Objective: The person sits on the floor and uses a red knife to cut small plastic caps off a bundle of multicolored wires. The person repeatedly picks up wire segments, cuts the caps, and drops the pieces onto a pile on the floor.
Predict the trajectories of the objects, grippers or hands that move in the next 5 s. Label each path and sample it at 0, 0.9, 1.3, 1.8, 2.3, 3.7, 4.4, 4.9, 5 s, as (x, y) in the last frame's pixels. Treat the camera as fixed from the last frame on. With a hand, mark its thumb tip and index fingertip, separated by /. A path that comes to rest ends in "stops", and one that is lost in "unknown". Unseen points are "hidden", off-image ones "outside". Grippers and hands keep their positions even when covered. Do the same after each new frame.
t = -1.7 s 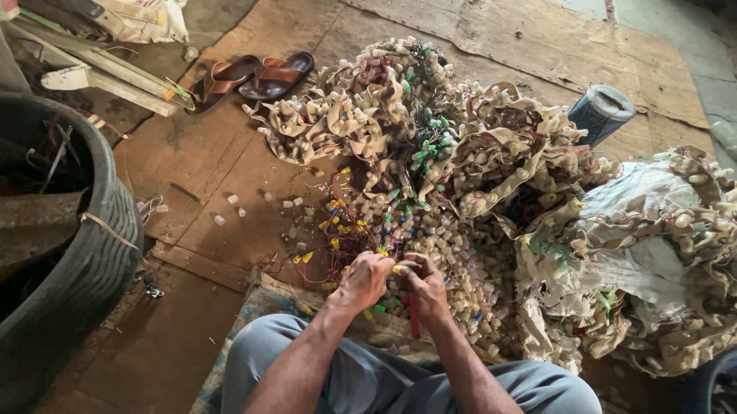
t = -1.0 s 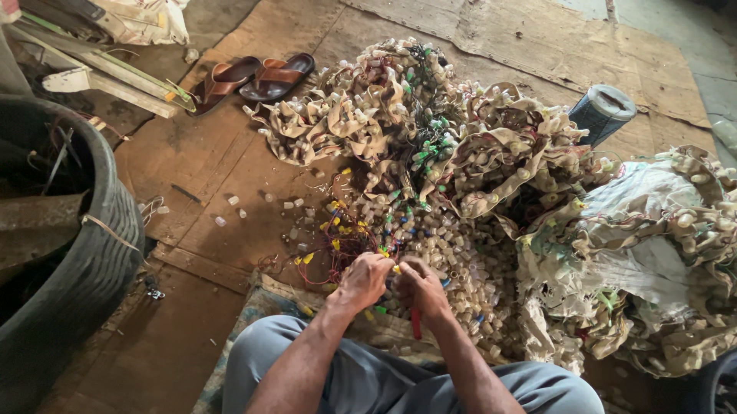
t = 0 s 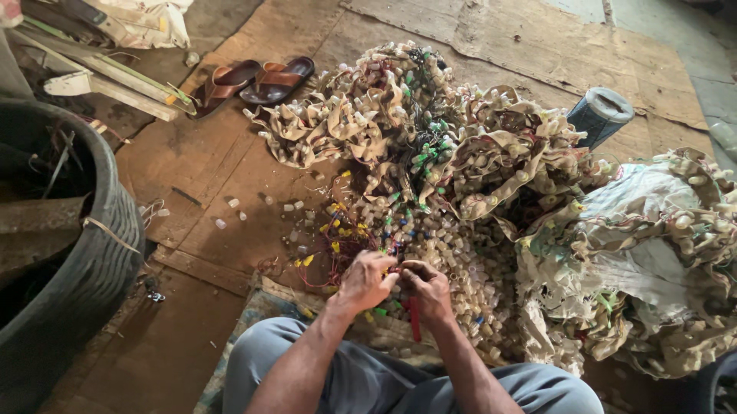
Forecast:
red-handled cutting tool: (415, 315) (413, 295) (400, 287) (397, 288) (398, 285) (414, 306) (416, 310) stops
left hand: (392, 271)/(393, 262) (373, 245)/(373, 241) (365, 238)/(363, 237) (371, 244)/(370, 242) (360, 249)/(368, 249) (360, 275)/(361, 272) (375, 266)/(375, 259) (390, 270)/(394, 268) (391, 269)/(392, 266)
right hand: (406, 270)/(401, 266) (407, 304)/(411, 306) (407, 316)/(401, 301) (395, 318)/(402, 307) (402, 310)/(405, 297) (412, 289)/(415, 284) (409, 278)/(403, 284) (410, 270)/(402, 271) (405, 274)/(402, 271)

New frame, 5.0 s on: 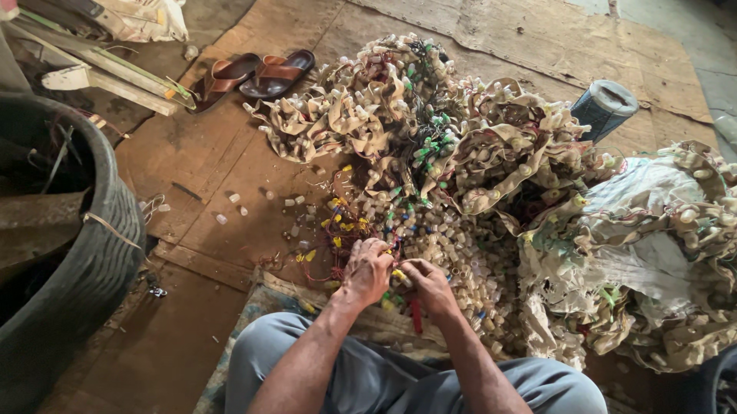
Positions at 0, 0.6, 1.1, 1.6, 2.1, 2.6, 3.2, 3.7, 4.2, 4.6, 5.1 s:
red-handled cutting tool: (416, 312) (416, 312) (416, 312) (416, 312) (416, 312) (416, 312) (412, 292) (395, 278) (392, 282) (391, 276) (408, 273)
left hand: (389, 266)/(390, 263) (396, 268)/(400, 262) (384, 268)/(392, 262) (387, 268)/(393, 264) (385, 264)/(391, 260) (393, 265)/(394, 263) (382, 251)/(381, 248) (366, 236)/(364, 232) (368, 241)/(367, 237) (365, 243)/(368, 240) (370, 239)/(368, 238)
right hand: (404, 271)/(400, 268) (411, 258)/(410, 268) (407, 269)/(405, 262) (414, 263)/(410, 264) (406, 266)/(404, 263) (412, 264)/(410, 255) (411, 299)/(419, 307) (400, 295)/(398, 291) (393, 301)/(392, 296) (394, 297)/(398, 293) (398, 276)/(400, 291)

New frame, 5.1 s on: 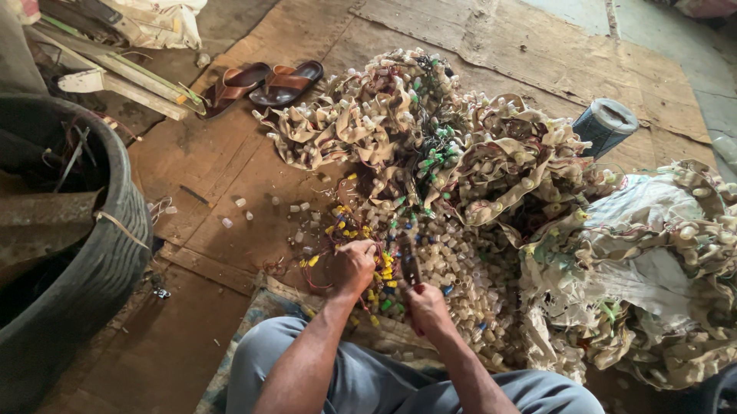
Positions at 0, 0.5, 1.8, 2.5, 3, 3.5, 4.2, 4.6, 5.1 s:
red-handled cutting tool: (412, 279) (425, 290) (404, 281) (407, 284) (400, 285) stops
left hand: (375, 246)/(373, 244) (378, 257)/(376, 254) (373, 249)/(374, 251) (371, 260)/(370, 258) (376, 254)/(371, 241) (369, 249)/(371, 251) stops
right hand: (402, 282)/(403, 297) (422, 282)/(420, 287) (408, 302)/(411, 285) (408, 304)/(413, 284) (397, 299)/(398, 300) (403, 302)/(410, 302) (409, 311)/(410, 303) (412, 311)/(402, 290) (404, 309)/(401, 297)

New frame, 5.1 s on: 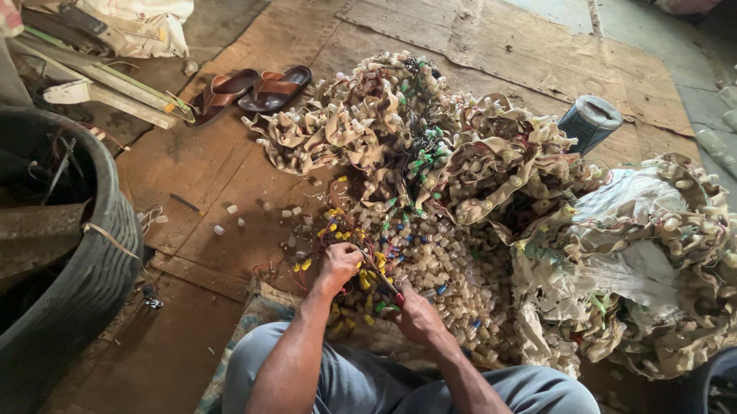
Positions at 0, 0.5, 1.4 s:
right hand: (398, 308)/(395, 296) (378, 310)/(378, 316) (389, 309)/(390, 300)

